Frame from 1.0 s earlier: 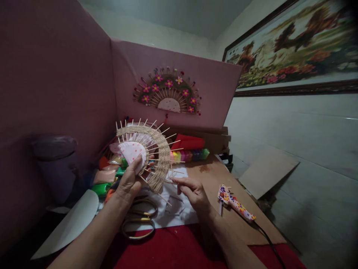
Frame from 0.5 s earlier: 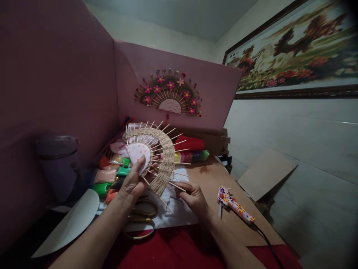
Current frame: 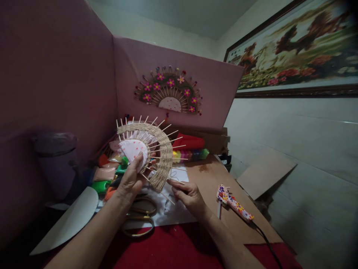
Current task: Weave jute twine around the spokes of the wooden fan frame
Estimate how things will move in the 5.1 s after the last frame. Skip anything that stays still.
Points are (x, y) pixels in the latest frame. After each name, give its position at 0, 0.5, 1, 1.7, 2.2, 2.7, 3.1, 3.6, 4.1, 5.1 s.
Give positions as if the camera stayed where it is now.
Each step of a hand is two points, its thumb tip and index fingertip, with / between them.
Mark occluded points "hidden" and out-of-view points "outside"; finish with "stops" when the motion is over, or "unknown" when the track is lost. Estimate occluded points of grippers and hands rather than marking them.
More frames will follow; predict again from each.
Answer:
wooden fan frame with woven jute: (145, 149) (143, 145) (138, 145) (140, 150) (143, 151) (148, 152) (148, 153) (142, 151) (150, 152) (151, 155)
jute twine strand: (170, 185) (168, 185) (167, 185) (168, 184) (168, 181) (176, 178) (180, 177) (181, 176) (180, 176) (185, 174)
right hand: (173, 190)/(167, 182) (174, 194)/(166, 186) (172, 197)/(166, 192) (173, 195)/(167, 189) (173, 192)/(165, 187) (178, 181)/(172, 178) (185, 178)/(183, 178) (186, 178)/(184, 178) (185, 178)/(183, 177) (189, 176)/(190, 176)

